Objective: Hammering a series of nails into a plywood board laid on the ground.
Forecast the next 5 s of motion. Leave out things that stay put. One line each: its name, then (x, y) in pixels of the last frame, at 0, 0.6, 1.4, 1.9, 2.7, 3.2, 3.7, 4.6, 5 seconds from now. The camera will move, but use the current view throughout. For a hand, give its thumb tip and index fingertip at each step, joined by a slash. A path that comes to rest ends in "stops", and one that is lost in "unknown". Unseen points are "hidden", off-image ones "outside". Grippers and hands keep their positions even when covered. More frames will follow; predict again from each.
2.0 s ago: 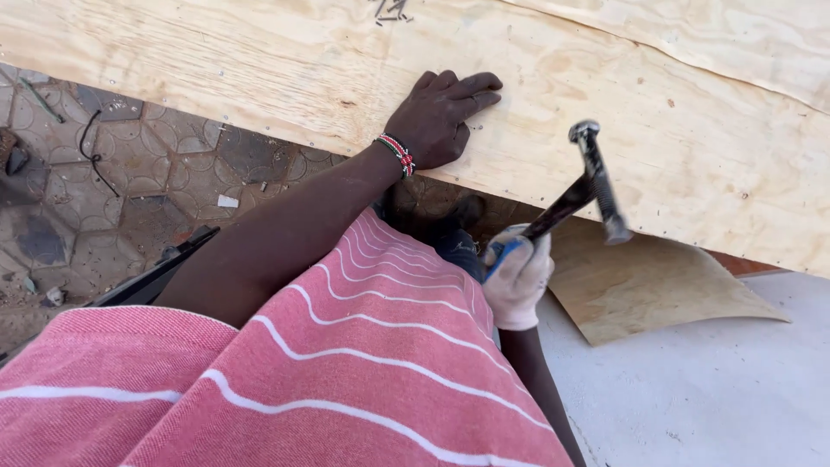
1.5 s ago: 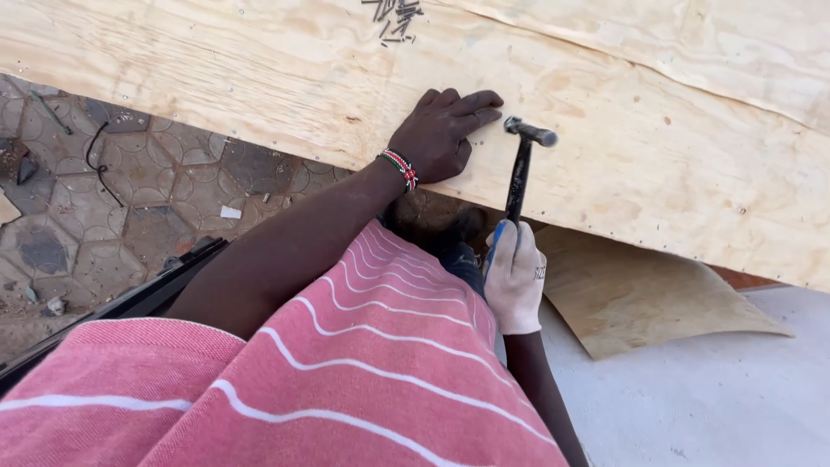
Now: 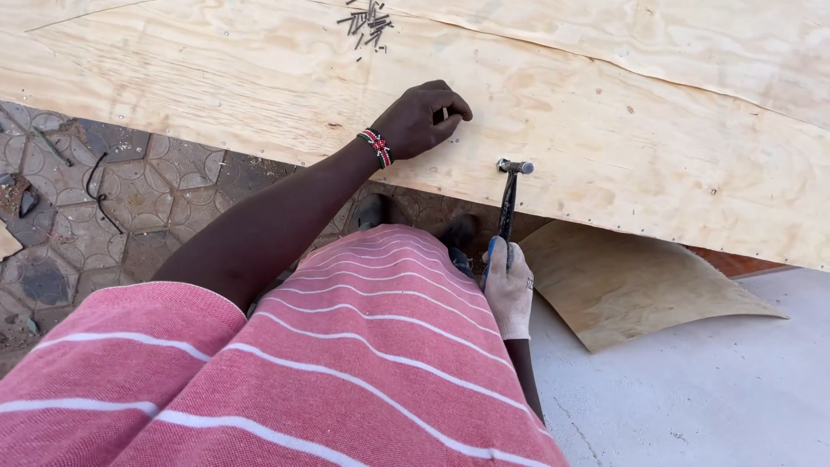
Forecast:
ball-peen hammer with black handle: (507, 208) (506, 199) (498, 94) (501, 95) (520, 82) (493, 106) (502, 97) (566, 111) (557, 105)
small metal nail: (445, 114) (477, 66) (481, 64) (479, 64) hidden hidden hidden hidden hidden
left hand: (456, 119)/(465, 123) (473, 68)/(479, 67) (478, 65)/(479, 66) (474, 68)/(475, 67) (457, 58)/(484, 49) (452, 72)/(482, 51) (409, 87)/(423, 53) (358, 54)/(350, 40) (355, 51)/(339, 38)
right hand: (503, 244)/(488, 264) (493, 258)/(479, 250) (500, 152)/(477, 161) (497, 154)/(479, 173) (495, 170)/(482, 165) (507, 173)/(490, 176) (488, 159)/(492, 150) (549, 148)/(520, 171) (555, 148)/(523, 174)

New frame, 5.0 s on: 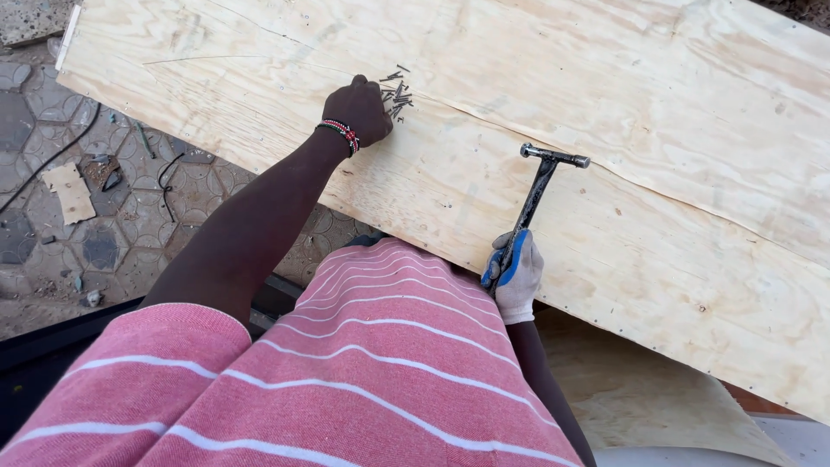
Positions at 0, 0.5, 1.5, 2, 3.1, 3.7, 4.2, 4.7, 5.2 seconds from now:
ball-peen hammer with black handle: (534, 195) (532, 196) (529, 159) (518, 111) (517, 128) (539, 140) (529, 128) (517, 136) (535, 130)
small metal nail: hidden (433, 108) (502, 94) (503, 94) (501, 99) hidden hidden hidden hidden
left hand: (381, 117)/(372, 105) (440, 109)/(451, 108) (498, 95)/(505, 95) (498, 95)/(502, 94) (498, 96)/(501, 95) (480, 90)/(513, 84) (470, 92)/(513, 75) (464, 85)/(506, 60) (385, 66)/(396, 63)
right hand: (527, 232)/(496, 249) (524, 233)/(495, 249) (511, 201)/(484, 214) (509, 159)/(489, 179) (503, 181)/(491, 195) (515, 180)/(501, 181) (509, 175)/(499, 194) (508, 184)/(504, 194) (525, 170)/(504, 189)

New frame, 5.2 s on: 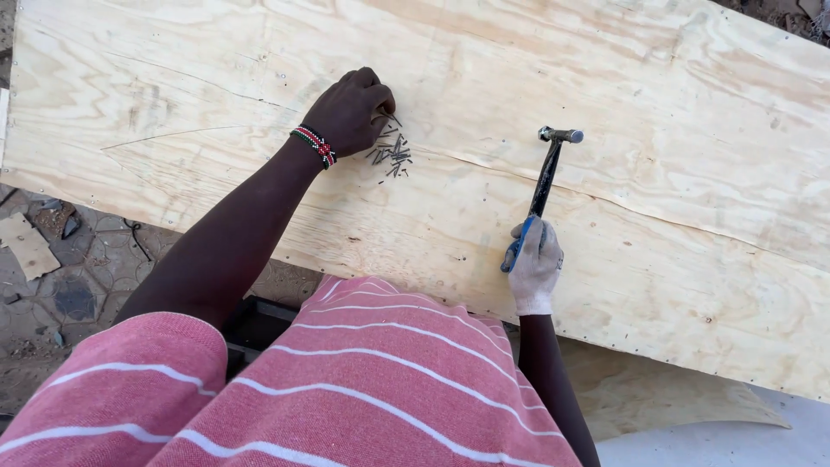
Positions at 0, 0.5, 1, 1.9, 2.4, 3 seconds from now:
ball-peen hammer with black handle: (546, 176) (538, 171) (541, 175) (520, 176) (530, 177) (545, 177)
small metal nail: (394, 121) hidden hidden hidden hidden (493, 105)
left hand: (376, 116)/(388, 111) (394, 121)/(390, 118) (344, 73)/(347, 63) outside (48, 17)/(49, 16) (503, 112)/(513, 106)
right hand: (540, 218)/(519, 237) (532, 212)/(515, 233) (531, 215)/(511, 233) (518, 215)/(501, 237) (529, 217)/(510, 236) (531, 217)/(513, 232)

